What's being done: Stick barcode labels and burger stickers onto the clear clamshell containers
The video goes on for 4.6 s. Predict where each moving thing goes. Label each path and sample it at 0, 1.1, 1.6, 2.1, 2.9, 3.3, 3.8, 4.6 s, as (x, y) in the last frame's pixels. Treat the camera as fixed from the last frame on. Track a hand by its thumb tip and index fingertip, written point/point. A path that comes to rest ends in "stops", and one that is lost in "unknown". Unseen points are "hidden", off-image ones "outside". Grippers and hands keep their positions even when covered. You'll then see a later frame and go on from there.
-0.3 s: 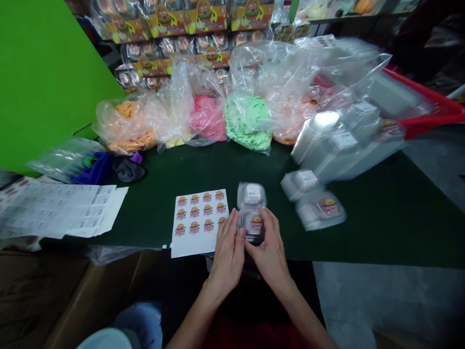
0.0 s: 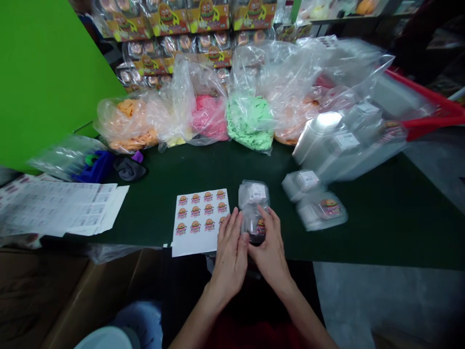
burger sticker sheet: (201, 221) (201, 221) (201, 221) (201, 221) (196, 242) (193, 240) (192, 232) (192, 232)
clear clamshell container: (256, 209) (310, 197) (313, 194) stops
burger sticker: (260, 226) (324, 204) (329, 202) stops
burger sticker: hidden hidden hidden hidden (216, 247) (211, 242) (200, 240) (229, 232)
left hand: (242, 234)/(243, 214) (242, 225)/(248, 211) (247, 225)/(252, 212) (232, 223)/(234, 207) (212, 260)/(218, 255) (205, 244)/(209, 247) (201, 250)/(205, 245) (223, 227)/(226, 233)
right hand: (244, 233)/(258, 208) (319, 221)/(318, 188) (312, 212)/(319, 187) (265, 235)/(270, 211) (214, 265)/(209, 268) (211, 259)/(208, 262) (219, 259)/(217, 260) (250, 256)/(242, 242)

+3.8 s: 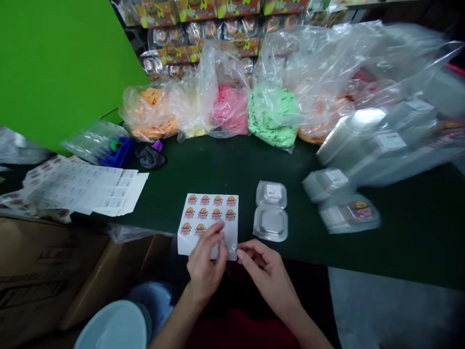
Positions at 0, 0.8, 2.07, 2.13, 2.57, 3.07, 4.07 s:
burger sticker sheet: (209, 225) (209, 225) (209, 225) (209, 225) (209, 225) (209, 225) (217, 238)
clear clamshell container: (271, 209) (271, 209) (271, 209) (271, 209) (272, 206) (295, 203) (343, 196)
burger sticker: (220, 231) (254, 226) (274, 218) (273, 218) (275, 220) (302, 216) (362, 208)
burger sticker: (230, 215) (230, 215) (230, 215) (230, 215) (230, 215) (230, 215) (241, 234)
burger sticker: (231, 202) (231, 202) (231, 202) (231, 202) (231, 202) (231, 202) (245, 218)
burger sticker: (249, 218) (249, 218) (249, 218) (249, 218) (249, 218) (249, 218) (222, 247)
burger sticker: (217, 214) (217, 214) (217, 214) (217, 214) (217, 214) (217, 214) (225, 229)
left hand: (220, 241)/(225, 236) (248, 221)/(249, 227) (269, 214)/(268, 199) (266, 213)/(262, 197) (258, 219)/(259, 207) (324, 250)/(323, 209) (216, 241)/(221, 222)
right hand: (239, 252)/(236, 252) (272, 252)/(263, 237) (283, 231)/(273, 217) (283, 231)/(273, 219) (278, 227)/(281, 209) unknown

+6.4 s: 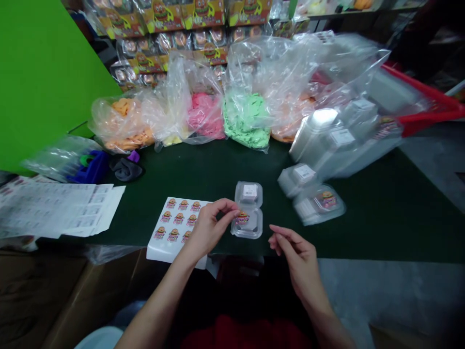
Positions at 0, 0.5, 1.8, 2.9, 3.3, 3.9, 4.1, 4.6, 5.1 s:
burger sticker sheet: (182, 231) (182, 231) (182, 231) (182, 231) (182, 231) (194, 244) (190, 241) (186, 239) (188, 229)
clear clamshell container: (248, 208) (248, 208) (256, 213) (323, 183) (310, 190) stops
burger sticker: (242, 218) (248, 218) (260, 229) (338, 197) (328, 198) stops
burger sticker: (209, 207) (209, 207) (209, 207) (209, 207) (209, 207) (220, 221) (217, 219) (215, 220) (196, 201)
burger sticker: (187, 237) (187, 237) (187, 237) (187, 237) (190, 242) (195, 251) (192, 250) (193, 238) (195, 228)
burger sticker: (192, 220) (192, 220) (192, 220) (192, 220) (192, 220) (201, 233) (198, 232) (197, 222) (196, 213)
left hand: (238, 211)/(239, 215) (249, 212)/(249, 197) (248, 236)/(243, 216) (248, 235)/(249, 214) (211, 236)/(209, 219) (185, 251)/(188, 233) (184, 245)/(188, 234) (206, 231)/(211, 228) (188, 204)/(191, 206)
right hand: (276, 235)/(270, 229) (276, 229)/(270, 224) (257, 237)/(263, 214) (315, 211)/(333, 177) (312, 208)/(325, 179) (201, 267)/(200, 258) (205, 236)/(204, 232) (206, 233)/(201, 240) (208, 214)/(203, 214)

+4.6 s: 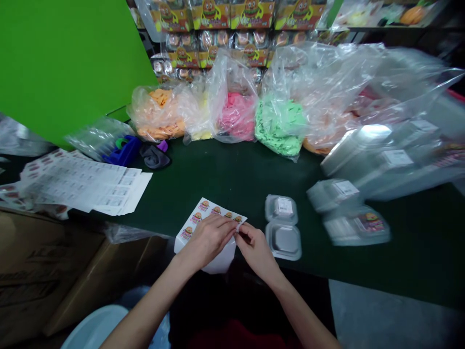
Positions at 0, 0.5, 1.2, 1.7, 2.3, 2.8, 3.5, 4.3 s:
burger sticker sheet: (211, 234) (211, 224) (212, 217) stops
clear clamshell container: (282, 225) (282, 225) (282, 225) (282, 225) (282, 225) (282, 225) (282, 218) (312, 222)
burger sticker: (238, 220) (219, 198) (246, 216) (259, 216) (294, 236) (293, 237) (286, 231) (320, 246)
burger sticker: (216, 234) (218, 224) stops
left hand: (235, 230)/(239, 228) (217, 199)/(218, 202) (239, 229)/(243, 222) (257, 216)/(261, 220) (293, 229)/(293, 207) (289, 229)/(291, 209) (269, 228)/(267, 216) (299, 260)/(296, 227)
right hand: (234, 232)/(228, 238) (235, 213)/(229, 212) (245, 219)/(243, 221) (299, 234)/(294, 218) (326, 241)/(317, 234) (303, 243)/(299, 234) (303, 237)/(298, 222) (296, 249)/(313, 221)

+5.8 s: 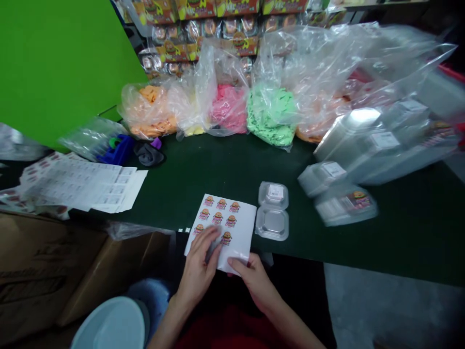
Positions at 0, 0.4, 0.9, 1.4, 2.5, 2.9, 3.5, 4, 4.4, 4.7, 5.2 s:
burger sticker sheet: (222, 233) (223, 226) (222, 225) (223, 216) stops
clear clamshell container: (272, 209) (272, 209) (272, 209) (272, 209) (272, 209) (272, 209) (272, 209) (272, 209) (273, 205) (278, 204) (355, 181)
burger sticker: (226, 238) (225, 235) (213, 229) (211, 220) (257, 222) (281, 216) (279, 218) (277, 216) (278, 217) (288, 217) (381, 195)
burger sticker: (231, 221) (232, 220) (226, 213) (228, 205) stops
left hand: (219, 247)/(223, 233) (221, 249)/(227, 248) (209, 225)/(209, 228) (201, 213)/(203, 215) (249, 218)/(251, 223) (279, 207)/(276, 212) (278, 209)/(275, 215) (272, 207)/(269, 194) (262, 220)/(262, 208) (269, 228)/(271, 210) (306, 238)/(304, 204)
right hand: (227, 258)/(225, 256) (226, 255)/(219, 253) (228, 253)/(225, 246) (251, 248)/(253, 227) (265, 238)/(258, 229) (320, 233)/(312, 227) (309, 231)/(300, 225) (287, 228)/(276, 219) (285, 226)/(286, 208) (281, 228)/(293, 206) (348, 211)/(376, 176)

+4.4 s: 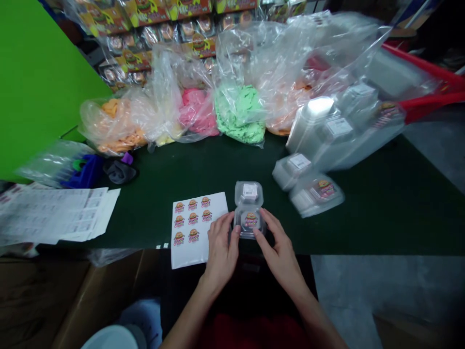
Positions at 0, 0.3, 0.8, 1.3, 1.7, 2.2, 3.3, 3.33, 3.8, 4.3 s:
burger sticker sheet: (201, 229) (201, 229) (201, 229) (201, 229) (205, 249) (201, 248) (198, 230) stops
clear clamshell container: (249, 207) (252, 206) (317, 174) (307, 182) stops
burger sticker: (251, 221) (259, 220) (336, 187) (324, 188) stops
burger sticker: (206, 216) (206, 216) (206, 216) (207, 217) (212, 236) (204, 236) (194, 211) (201, 215) (220, 233) (240, 220)
left hand: (235, 227)/(236, 214) (240, 235)/(242, 215) (269, 242)/(263, 208) (198, 230)/(193, 212) (195, 256)/(199, 236) (196, 250)/(201, 245) (191, 225)/(193, 221) (195, 229)/(197, 223) (209, 231)/(211, 226) (233, 214)/(235, 220)
right hand: (257, 229)/(258, 210) (253, 233)/(264, 207) (311, 206)/(329, 169) (323, 206)/(333, 175) (231, 277)/(228, 269) (202, 259)/(198, 252) (203, 242)/(202, 233) (202, 239)/(201, 230) (215, 239)/(213, 239) (272, 240)/(266, 231)

